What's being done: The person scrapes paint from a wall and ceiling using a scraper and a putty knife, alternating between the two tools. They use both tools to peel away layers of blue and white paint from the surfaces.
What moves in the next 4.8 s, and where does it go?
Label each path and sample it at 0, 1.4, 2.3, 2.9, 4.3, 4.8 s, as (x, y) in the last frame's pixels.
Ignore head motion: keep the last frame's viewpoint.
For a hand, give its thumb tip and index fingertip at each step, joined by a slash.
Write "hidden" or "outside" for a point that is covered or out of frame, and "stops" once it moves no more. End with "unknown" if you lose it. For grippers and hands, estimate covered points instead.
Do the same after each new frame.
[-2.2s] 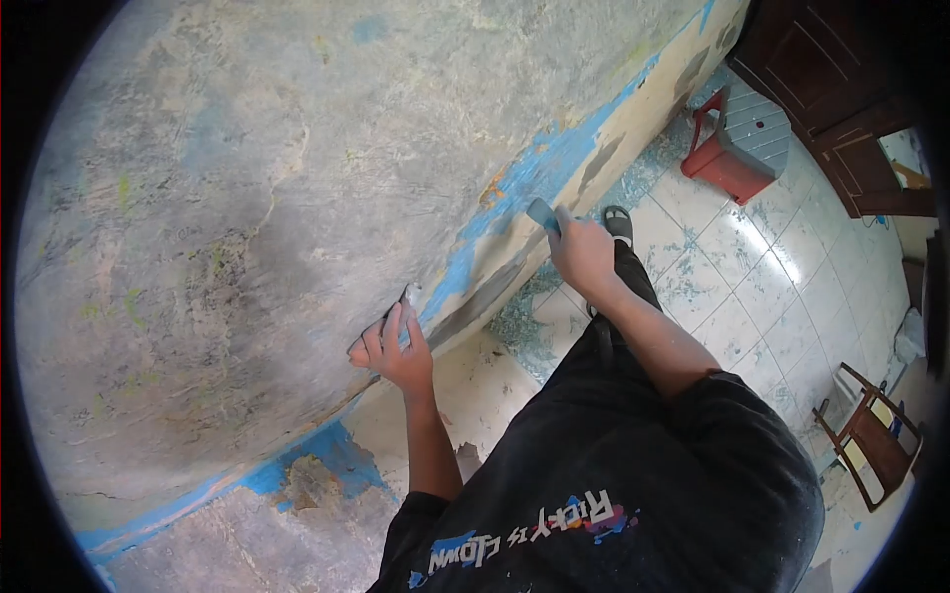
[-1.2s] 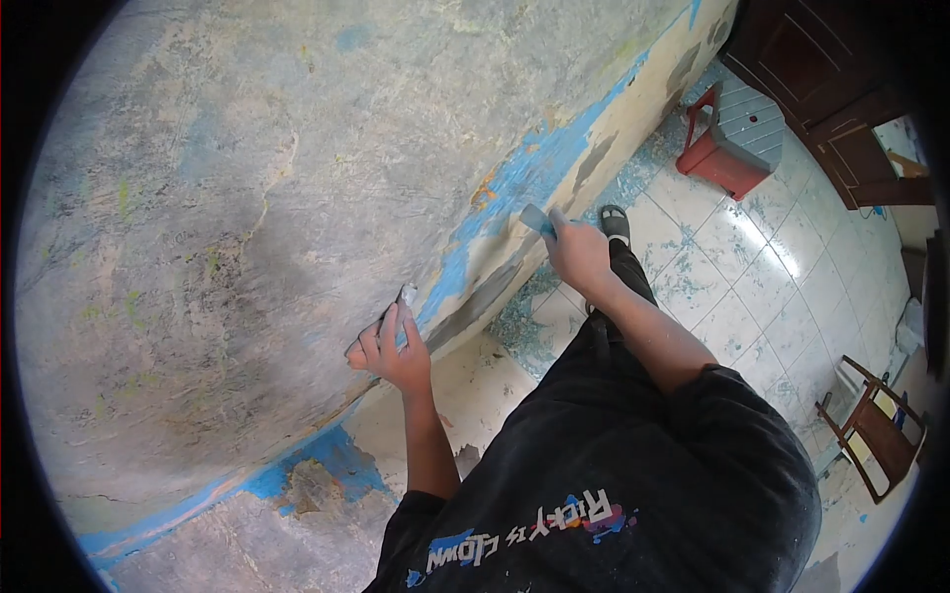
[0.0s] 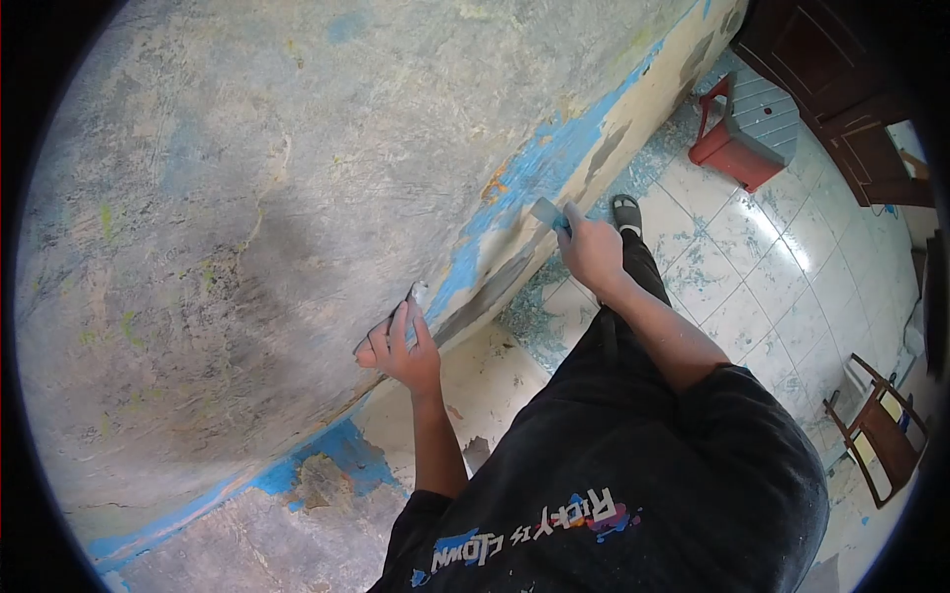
putty knife with teal handle: (560, 221) (554, 280) (489, 269) (487, 284) (475, 303) (481, 300)
rolled gray sandpaper: (414, 307) (380, 349) (384, 391) (376, 400) (341, 387) (349, 378)
left hand: (414, 317)/(406, 307) (391, 353)/(371, 353) (396, 396)/(375, 400) (388, 406)/(369, 408) (351, 390)/(334, 390) (355, 381)/(338, 380)
right hand: (565, 231)/(571, 224) (568, 292)/(569, 267) (497, 277)/(502, 259) (490, 288)/(499, 274) (478, 305)/(476, 308) (487, 305)/(485, 310)

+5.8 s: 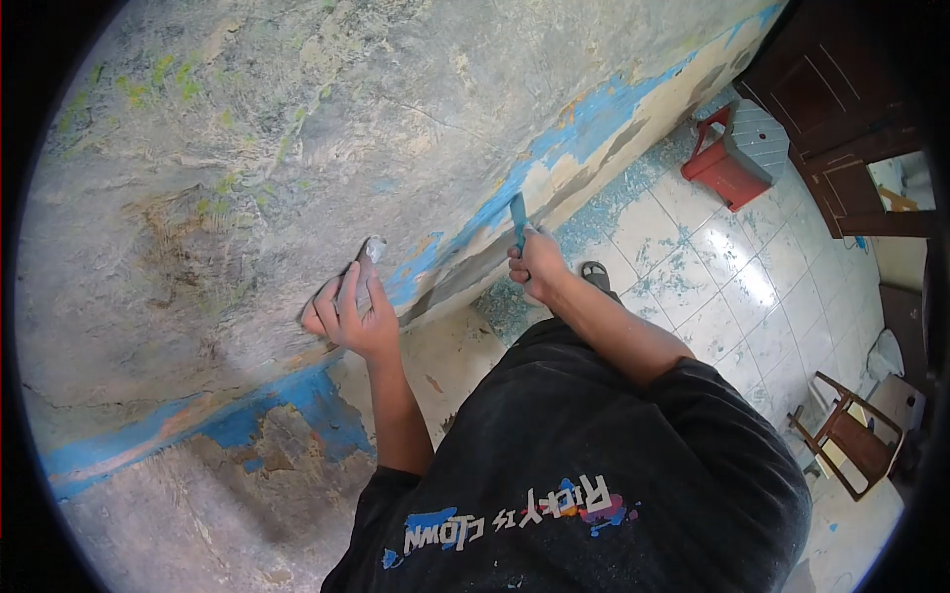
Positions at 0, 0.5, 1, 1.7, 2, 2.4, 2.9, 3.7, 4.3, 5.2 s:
putty knife with teal handle: (520, 227) (517, 230) (509, 232) (520, 228) (523, 223) (512, 227) (512, 228) (531, 218) (514, 232) (537, 145)
rolled gray sandpaper: (367, 268) (373, 269) (379, 271) (381, 268) (379, 267) (377, 267) (376, 266) (374, 267) (371, 266) (344, 271)
left hand: (366, 277)/(356, 267) (373, 276)/(362, 267) (376, 279)/(369, 269) (376, 278)/(371, 269) (376, 275)/(367, 267) (376, 275)/(371, 267) (371, 274)/(366, 266) (374, 279)/(364, 270) (374, 278)/(360, 269) (352, 281)/(331, 275)
right hand: (524, 225)/(521, 232) (521, 231)/(518, 236) (515, 236)/(512, 243) (523, 229)/(520, 235) (529, 226)/(525, 231) (515, 233)/(513, 240) (517, 231)/(515, 236) (528, 219)/(526, 224) (521, 231)/(516, 237) (547, 175)/(549, 141)

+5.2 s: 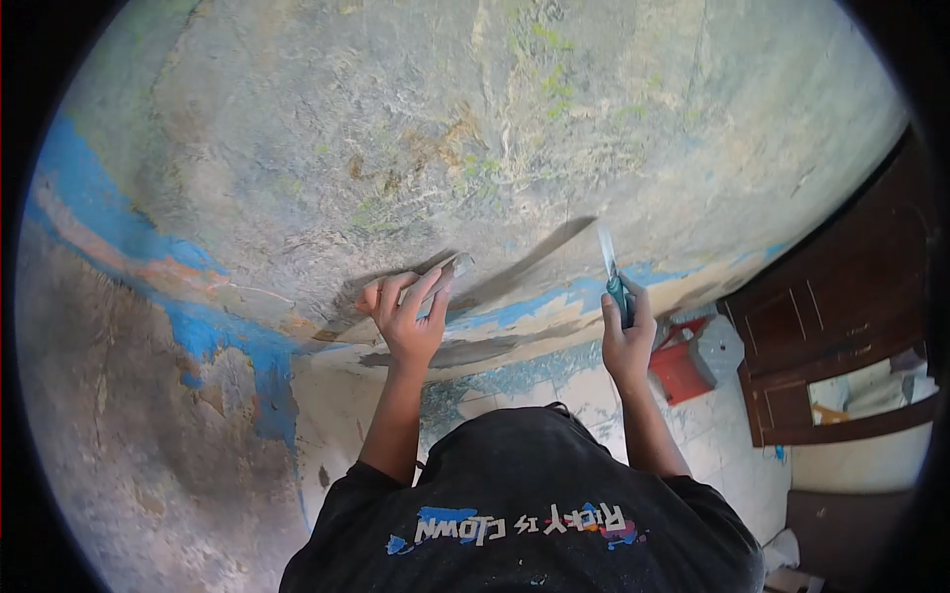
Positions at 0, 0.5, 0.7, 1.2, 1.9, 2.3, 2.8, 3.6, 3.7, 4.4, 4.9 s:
putty knife with teal handle: (613, 277) (587, 242) (581, 237) (587, 237) (533, 225) (508, 243) (511, 240) (515, 236) (518, 248) (512, 227) (514, 240)
rolled gray sandpaper: (445, 277) (462, 238) (464, 241) (446, 244) (381, 250) (355, 248) stops
left hand: (440, 289)/(440, 273) (466, 252)/(458, 235) (464, 251)/(451, 235) (449, 253)/(437, 236) (383, 252)/(367, 240) (353, 254)/(341, 243) stops
right hand: (611, 296)/(618, 279) (605, 251)/(594, 254) (601, 245)/(588, 248) (605, 247)/(590, 250) (554, 237)/(538, 241) (527, 257)/(510, 256) (531, 256)/(512, 253) (533, 257)/(514, 251) (537, 263)/(519, 257) (531, 242)/(512, 237) (533, 257)/(517, 255)

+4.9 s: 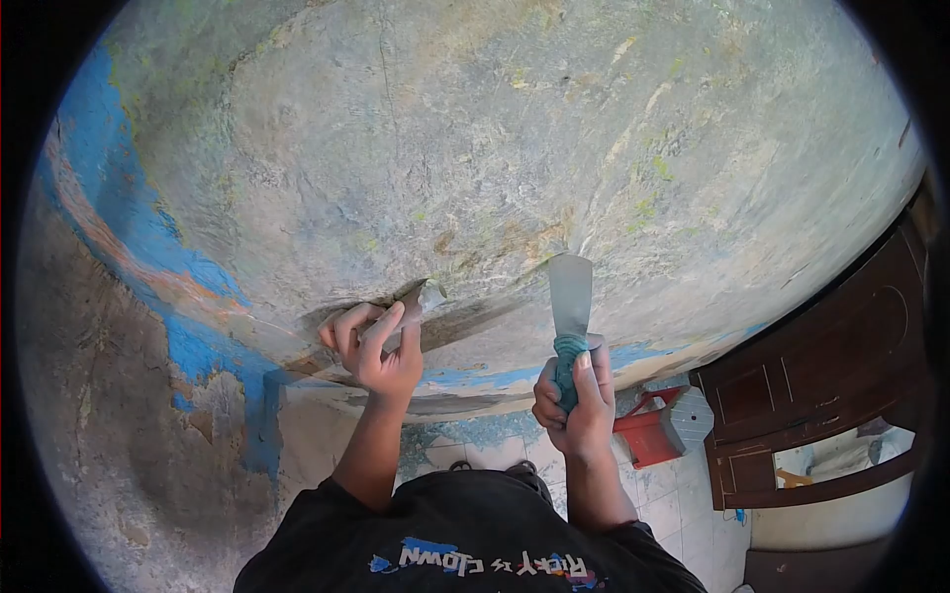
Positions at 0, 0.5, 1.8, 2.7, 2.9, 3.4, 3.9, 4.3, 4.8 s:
putty knife with teal handle: (570, 335) (565, 337) (610, 355) (643, 343) (642, 341) (643, 342) (643, 344) (644, 344) (634, 351)
rolled gray sandpaper: (413, 313) (417, 312) (513, 292) (533, 292) (520, 285) (526, 261) (528, 268) (538, 264) (547, 270)
left hand: (403, 309)/(403, 306) (402, 309)/(404, 309) (501, 306)/(504, 290) (531, 303)/(527, 293) (527, 298)/(516, 290) (535, 278)/(511, 275) (537, 273)/(524, 277) (544, 264)/(531, 267) (546, 270)/(544, 267)
right hand: (586, 353)/(569, 348) (579, 355)/(561, 348) (623, 364)/(613, 364) (655, 349)/(647, 353) (653, 349)/(644, 350) (654, 350)/(645, 349) (654, 353)/(646, 353) (655, 353)/(647, 354) (646, 359)/(640, 360)

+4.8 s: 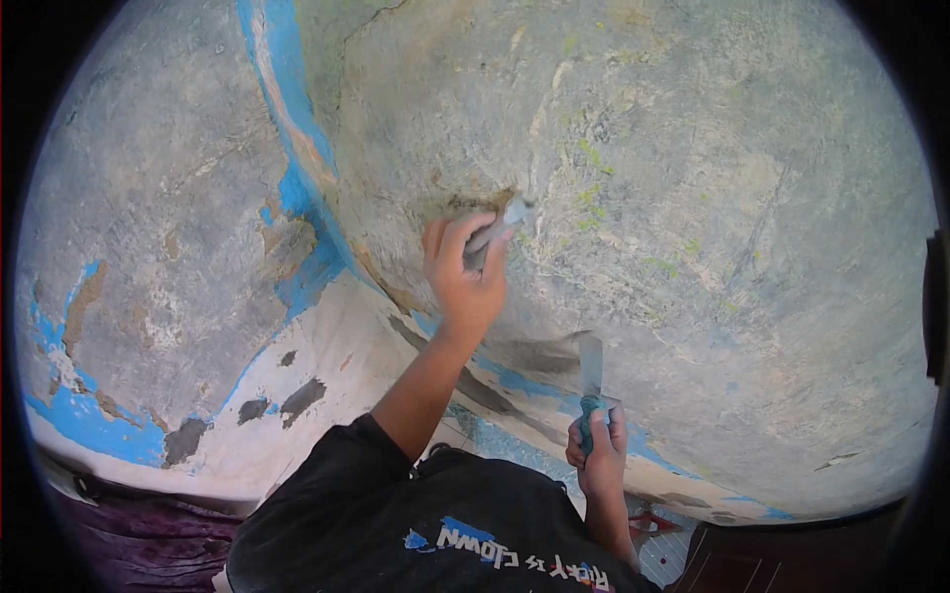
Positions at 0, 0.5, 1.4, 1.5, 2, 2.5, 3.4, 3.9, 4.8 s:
putty knife with teal handle: (591, 396) (589, 397) (509, 308) (505, 305) (491, 301) stops
rolled gray sandpaper: (497, 230) (502, 235) (400, 229) (395, 229) (393, 236) (387, 234) (400, 229) (408, 233) (423, 222)
left hand: (503, 233)/(488, 221) (508, 237)/(496, 225) (401, 238)/(389, 221) (396, 235)/(384, 220) (394, 236)/(385, 224) (392, 235)/(381, 223) (400, 227)/(390, 222) (409, 238)/(398, 222) (419, 230)/(414, 217)
right hand: (596, 411)/(592, 410) (592, 413)/(587, 408) (519, 324)/(516, 308) (513, 323)/(511, 303) (494, 321)/(494, 302) stops

